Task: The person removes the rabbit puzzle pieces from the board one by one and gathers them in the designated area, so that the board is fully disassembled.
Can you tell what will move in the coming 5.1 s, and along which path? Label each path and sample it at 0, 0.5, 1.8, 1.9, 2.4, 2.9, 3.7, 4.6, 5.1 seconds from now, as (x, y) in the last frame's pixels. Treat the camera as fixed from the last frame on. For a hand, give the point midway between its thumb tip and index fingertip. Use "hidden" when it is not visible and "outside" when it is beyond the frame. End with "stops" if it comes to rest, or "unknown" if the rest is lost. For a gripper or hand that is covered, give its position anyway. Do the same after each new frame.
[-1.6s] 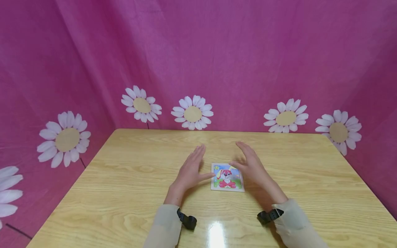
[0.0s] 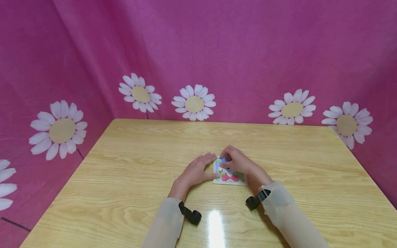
blue puzzle corner piece with yellow sun: (220, 161) (219, 160) (220, 160) (220, 160) (221, 160) (231, 160) (248, 162) (257, 162) (257, 162)
right hand: (222, 160) (222, 159) (223, 157) (223, 157) (226, 156) (235, 157) (251, 158) (260, 159) (259, 159)

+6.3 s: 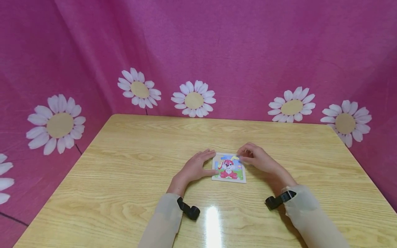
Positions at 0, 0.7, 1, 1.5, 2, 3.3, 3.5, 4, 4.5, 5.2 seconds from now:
right hand: (240, 155) (225, 157) (225, 157) (224, 157) (225, 156) (228, 154) (228, 154) (228, 154) (227, 154) (234, 153)

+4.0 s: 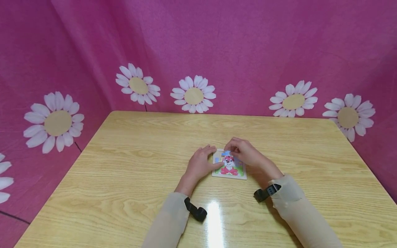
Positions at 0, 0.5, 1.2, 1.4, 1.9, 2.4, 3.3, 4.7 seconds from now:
blue puzzle edge piece with red rabbit head top: (226, 154) (226, 155) (232, 153) (236, 153) (248, 154) (262, 155) (270, 156) hidden
right hand: (229, 151) (228, 151) (234, 149) (238, 149) (250, 149) (262, 150) (270, 152) (238, 155)

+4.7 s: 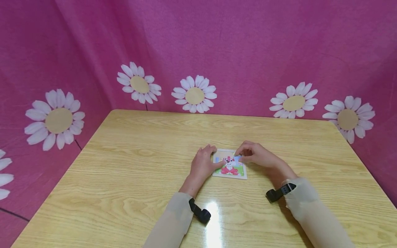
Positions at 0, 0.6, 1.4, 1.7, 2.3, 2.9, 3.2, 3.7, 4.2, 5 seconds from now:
blue puzzle corner piece with pale yellow ear: (238, 156) (237, 155) (237, 155) (237, 155) (238, 154) (252, 154) (260, 154) (274, 156) (283, 157) (289, 157)
right hand: (238, 155) (237, 157) (237, 154) (237, 154) (239, 149) (252, 149) (260, 149) (274, 150) (283, 151) (286, 152)

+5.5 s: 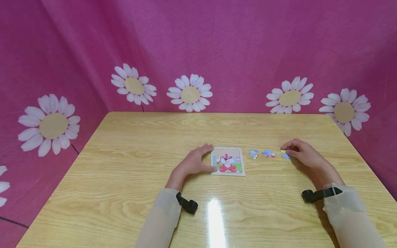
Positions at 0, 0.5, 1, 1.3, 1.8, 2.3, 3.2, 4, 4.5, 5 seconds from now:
light blue puzzle edge piece with drooping rabbit ear: (216, 158) (216, 158) (216, 158) (216, 158) (217, 159) (217, 159) (218, 159) (233, 160) (245, 161) (252, 163)
right hand: (282, 148) (266, 147) (240, 150) (228, 153) (219, 156) (219, 156) (220, 154) (235, 155) (246, 156) (252, 158)

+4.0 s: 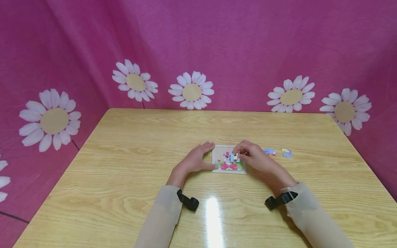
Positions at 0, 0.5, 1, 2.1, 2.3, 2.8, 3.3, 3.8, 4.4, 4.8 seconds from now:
light blue puzzle edge piece with drooping rabbit ear: (234, 158) (246, 160) (253, 161) (257, 162) (257, 163) (258, 165) hidden hidden hidden hidden
right hand: (236, 153) (247, 155) (253, 157) (258, 158) (258, 158) (248, 155) (233, 155) (229, 155) stops

